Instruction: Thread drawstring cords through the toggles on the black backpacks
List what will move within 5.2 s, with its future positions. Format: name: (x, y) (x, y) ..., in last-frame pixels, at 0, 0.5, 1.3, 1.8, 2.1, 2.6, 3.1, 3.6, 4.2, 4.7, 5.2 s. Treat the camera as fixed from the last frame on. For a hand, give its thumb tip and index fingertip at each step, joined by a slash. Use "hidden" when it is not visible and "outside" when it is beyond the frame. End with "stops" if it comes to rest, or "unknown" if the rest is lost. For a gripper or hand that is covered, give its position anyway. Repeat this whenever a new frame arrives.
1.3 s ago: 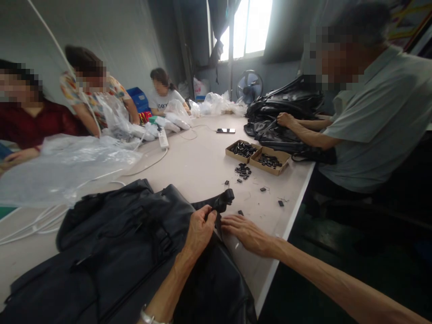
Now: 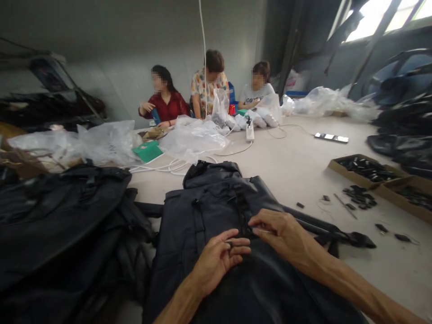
thin metal threading needle: hidden (250, 227) (223, 238) (239, 218) (251, 214) (239, 228) (255, 210) (242, 204) (239, 220) (222, 265) (263, 224)
small black cord toggle: (229, 245) hidden hidden (223, 228) (226, 225) (229, 221) (232, 217) (238, 217) (231, 220) hidden hidden
black drawstring cord: (241, 219) (241, 219) (226, 217) (227, 226) (235, 224) (229, 222) (236, 224) (244, 223) (232, 215) (228, 217) (223, 224)
left hand: (236, 244)/(240, 231) (213, 228)/(217, 220) (222, 222)/(225, 221) (224, 226)/(227, 227) (232, 232)/(233, 232) (230, 207)/(233, 213) (236, 215)/(239, 214) (248, 225)/(249, 226) (231, 218)/(227, 231) (227, 216)/(227, 226) (202, 194)/(216, 205)
right hand: (257, 224)/(251, 225) (246, 222)/(249, 223) (223, 248)/(226, 251) (230, 220)/(229, 229) (239, 221)/(236, 223) (236, 229)/(232, 231) (248, 209)/(243, 217) (237, 209)/(242, 214) (236, 219)/(239, 223) (223, 265)/(234, 280) (256, 223)/(256, 232)

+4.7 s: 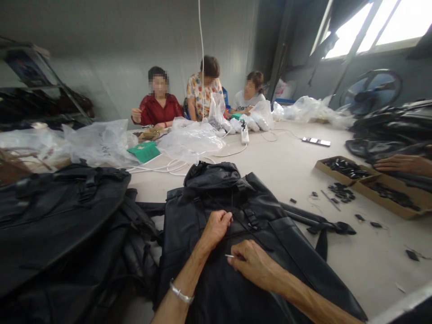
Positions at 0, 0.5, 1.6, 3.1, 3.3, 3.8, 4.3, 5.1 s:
thin metal threading needle: (230, 257) (267, 216) (258, 245) (230, 199) (244, 201) (231, 247) (231, 244) (235, 238)
small black cord toggle: hidden hidden hidden hidden hidden (230, 213) (227, 229) (237, 217)
left hand: (231, 212)/(231, 222) (209, 191)/(222, 202) (254, 235)/(264, 236) (247, 231)/(252, 236) (244, 225)/(251, 229) (234, 212)/(235, 220) (226, 206)/(233, 216) (232, 213)/(236, 212)
right hand: (231, 256)/(242, 268) (262, 215)/(260, 224) (264, 239)/(263, 244) (229, 201)/(234, 210) (241, 200)/(241, 207) (234, 229)/(226, 224) (234, 231)/(228, 229) (241, 232)/(232, 229)

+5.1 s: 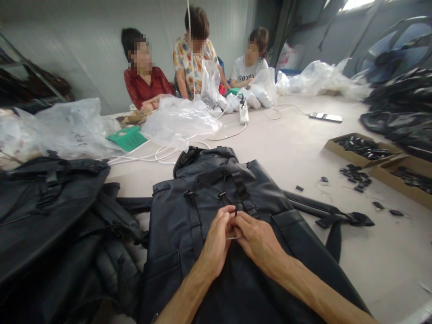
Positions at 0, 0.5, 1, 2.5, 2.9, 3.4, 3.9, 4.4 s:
thin metal threading needle: (232, 238) (261, 207) (261, 212) (230, 236) (235, 220) (234, 227) (233, 217) (228, 225)
small black cord toggle: (234, 213) (243, 223) (244, 228) (224, 227) (226, 226) (223, 225) stops
black drawstring cord: (227, 202) (232, 202) (232, 205) (224, 211) (224, 207) (224, 206) (223, 207) (224, 211)
left hand: (228, 210)/(233, 207) (247, 229)/(251, 213) (247, 234)/(252, 226) (225, 228)/(227, 229) (224, 229)/(225, 228) (225, 228)/(226, 220) (225, 231)/(226, 227) (222, 230)/(224, 228)
right hand: (239, 230)/(229, 227) (250, 218)/(249, 220) (247, 224)/(246, 222) (234, 231)/(228, 234) (233, 221)/(230, 223) (229, 224)/(228, 227) (228, 225)/(229, 214) (233, 225)/(221, 223)

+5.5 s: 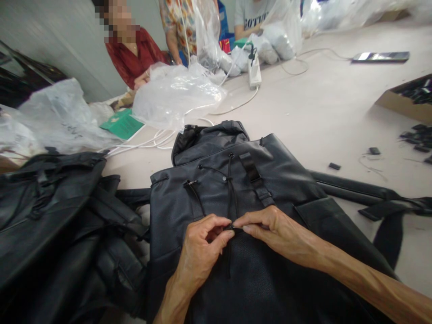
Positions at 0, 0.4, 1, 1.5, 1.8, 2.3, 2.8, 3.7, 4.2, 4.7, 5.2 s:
thin metal threading needle: (238, 228) (238, 230) (229, 234) (216, 214) (204, 213) (193, 212) (192, 216) (192, 214) (198, 215) hidden hidden
small black cord toggle: (229, 228) (231, 229) (226, 233) (209, 212) (197, 212) (186, 212) (184, 212) (192, 209) (188, 215) (193, 218) (193, 213)
black drawstring cord: (231, 206) (232, 207) (231, 208) (219, 191) (205, 198) (192, 222) (192, 235) (194, 229) (194, 227) (195, 212) (196, 223)
left hand: (233, 230)/(233, 227) (233, 233)/(235, 228) (233, 238)/(234, 236) (201, 211)/(214, 203) (192, 205)/(207, 213) (176, 209)/(194, 200) (177, 211)/(198, 214) (189, 208)/(200, 203) (182, 208)/(196, 210) (190, 216)/(204, 215) (175, 210)/(198, 207)
right hand: (245, 227)/(228, 226) (247, 228)/(235, 235) (253, 236)/(238, 237) (225, 214)/(211, 203) (212, 217)/(195, 209) (196, 213)/(187, 205) (198, 220)/(188, 201) (197, 217)/(185, 203) (199, 218)/(197, 194) (200, 216)/(196, 202) (202, 213)/(197, 197)

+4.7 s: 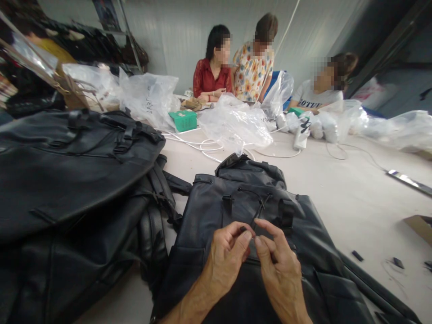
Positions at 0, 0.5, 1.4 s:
black drawstring cord: (252, 229) (247, 239) (277, 234)
left hand: (252, 231)/(256, 236) (238, 219)/(248, 226) (264, 245)/(251, 255)
right hand: (258, 235)/(254, 222) (257, 234)/(251, 218) (282, 249)/(275, 256)

